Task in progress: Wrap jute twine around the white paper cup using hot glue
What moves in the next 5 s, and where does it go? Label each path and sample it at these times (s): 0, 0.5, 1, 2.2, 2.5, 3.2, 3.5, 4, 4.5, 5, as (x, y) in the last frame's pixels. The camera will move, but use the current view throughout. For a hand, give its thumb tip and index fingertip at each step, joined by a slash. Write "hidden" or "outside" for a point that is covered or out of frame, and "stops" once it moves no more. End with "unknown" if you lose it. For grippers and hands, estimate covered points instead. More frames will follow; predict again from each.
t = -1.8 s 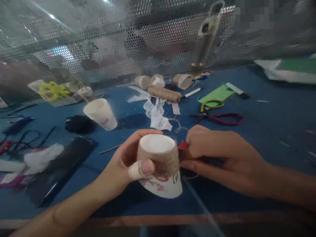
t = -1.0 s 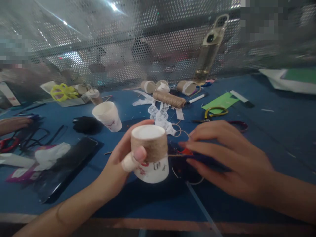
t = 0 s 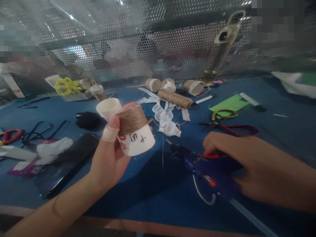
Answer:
twine-wrapped white paper cup: (134, 130) (138, 133) (149, 143) (155, 147) (154, 147) stops
blue hot glue gun: (207, 170) (230, 159) hidden (247, 178) (248, 174) (249, 178) stops
jute twine strand: (151, 121) (154, 124) hidden (175, 142) stops
left hand: (110, 107)/(131, 104) (119, 111)/(137, 109) (134, 122)/(151, 119) (145, 132)/(155, 122) (141, 129)/(154, 121) (137, 134)/(149, 120) (136, 131)/(150, 120) (136, 129)/(152, 122) (134, 130)/(153, 125) (136, 128)/(152, 123)
right hand: (214, 164)/(213, 161) (230, 158)/(233, 156) unknown

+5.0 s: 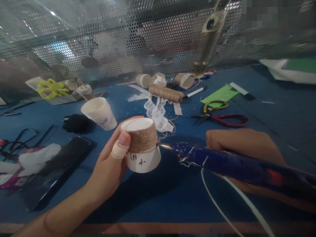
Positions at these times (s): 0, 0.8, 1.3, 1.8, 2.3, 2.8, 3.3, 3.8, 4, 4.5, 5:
twine-wrapped white paper cup: (141, 144) (125, 127) (124, 137) (146, 153) (133, 138) (136, 142) (140, 147) (146, 157) (145, 155) (144, 159) (140, 150)
blue hot glue gun: (239, 167) (201, 159) (178, 161) (178, 164) stops
jute twine strand: (163, 137) (144, 125) (149, 134) (152, 137) (155, 140) (158, 140) (160, 142) (163, 146) (162, 146) (162, 150) (160, 140)
left hand: (119, 128)/(140, 120) (105, 111)/(116, 102) (82, 122)/(122, 110) (120, 141)/(144, 126) (119, 124)/(133, 117) (124, 126)/(136, 123) (123, 131)/(140, 125) (115, 138)/(142, 131) (117, 136)/(143, 129) (116, 138)/(149, 129) (128, 135)/(140, 125)
right hand: (210, 156)/(229, 166) (201, 155)/(197, 153) (189, 166)/(180, 149) (171, 162)/(161, 133) (163, 146)/(170, 150) (166, 135)/(174, 146) (166, 139)/(176, 147) (163, 145)/(172, 152) (163, 147)/(173, 152) (162, 150)/(174, 156) (177, 142)/(169, 136)

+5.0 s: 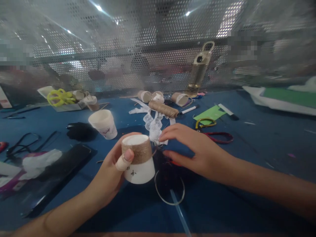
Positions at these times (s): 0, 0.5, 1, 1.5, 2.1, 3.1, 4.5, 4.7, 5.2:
twine-wrapped white paper cup: (138, 159) (135, 157) (139, 162) (108, 133) (130, 150) (134, 154) (139, 157) stops
blue hot glue gun: (170, 174) (172, 174) (180, 172) (198, 161) (203, 138) (205, 158) (216, 177) (213, 173) (215, 177)
jute twine strand: (155, 151) (153, 152) (160, 153) (134, 132) (146, 141) hidden (156, 147) stops
left hand: (130, 145)/(139, 137) (123, 139)/(140, 137) (128, 141)/(143, 143) (85, 117)/(108, 116) (116, 130)/(134, 131) (122, 141)/(136, 130) (125, 147)/(136, 134) (124, 148)/(135, 133) (126, 142)/(137, 134)
right hand: (169, 154)/(163, 148) (186, 176)/(172, 163) (195, 175)/(192, 171) (201, 165)/(198, 158) (196, 148)/(206, 145) (179, 162)/(189, 168) (189, 176)/(204, 180) (190, 171)/(204, 178) (191, 174)/(203, 180)

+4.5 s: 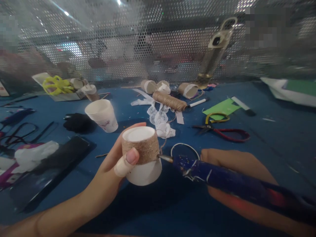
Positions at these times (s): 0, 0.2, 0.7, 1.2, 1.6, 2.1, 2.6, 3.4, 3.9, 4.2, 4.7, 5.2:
twine-wrapped white paper cup: (142, 155) (141, 157) (143, 154) (142, 154) (129, 139) (138, 153) (139, 158) (145, 160) (150, 169) (152, 171) (153, 173) (156, 178)
blue hot glue gun: (239, 185) (237, 181) (239, 185) (237, 187) (203, 171) (187, 172) (188, 178) stops
jute twine strand: (163, 144) (163, 144) (165, 145) (165, 147) (151, 136) (162, 147) (160, 158) (171, 167) (174, 167) (174, 167) (175, 168) (177, 163)
left hand: (126, 145)/(138, 127) (124, 146)/(138, 127) (127, 138)/(140, 127) (130, 140)/(144, 131) (114, 122)/(132, 117) (121, 132)/(142, 131) (121, 142)/(142, 129) (135, 147)/(146, 135) (142, 153)/(152, 140) (143, 154)/(154, 143) (141, 158)/(156, 144) (146, 170)/(161, 148)
right hand: (201, 180)/(221, 186) (203, 174)/(222, 184) (204, 177)/(220, 187) (203, 177)/(222, 187) (205, 168)/(205, 170) (205, 183)/(190, 161) (166, 173)/(161, 162) (187, 167)/(188, 171) (185, 165)/(188, 172) (181, 163)/(185, 170) (181, 165)/(190, 174) (179, 168)/(183, 176)

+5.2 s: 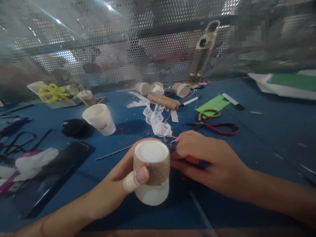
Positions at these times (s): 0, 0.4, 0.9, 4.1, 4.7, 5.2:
twine-wrapped white paper cup: (152, 172) (146, 165) (136, 152) (143, 150) stops
blue hot glue gun: (182, 172) (182, 172) (182, 172) hidden (224, 179) (224, 179)
jute twine strand: (171, 158) (166, 167) (158, 148) (164, 146) stops
left hand: (141, 165)/(156, 145) (139, 152)/(148, 139) (118, 130)/(138, 129) (133, 140)/(142, 132) (137, 142)/(141, 132) (133, 139)/(142, 130)
right hand: (172, 162)/(176, 169) (171, 167)/(169, 170) (196, 152)/(182, 145) unknown

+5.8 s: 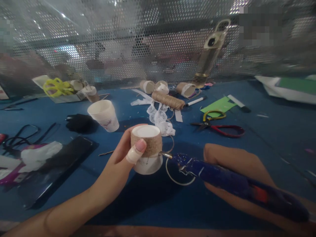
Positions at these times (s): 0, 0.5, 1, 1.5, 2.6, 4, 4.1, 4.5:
twine-wrapped white paper cup: (147, 149) (148, 149) (134, 133) (138, 138) (145, 146) (152, 156) (152, 156) (155, 160)
blue hot glue gun: (232, 182) (232, 183) (204, 178) (185, 175) (184, 178) stops
jute twine strand: (171, 148) (172, 150) (154, 135) (158, 142) (168, 159) (172, 155) (172, 156) (174, 157)
left hand: (138, 137)/(146, 128) (136, 137)/(146, 128) (122, 119)/(128, 117) (123, 125)/(134, 119) (137, 133)/(145, 124) (138, 139)/(150, 133) (138, 139)/(150, 133) (139, 140)/(152, 131)

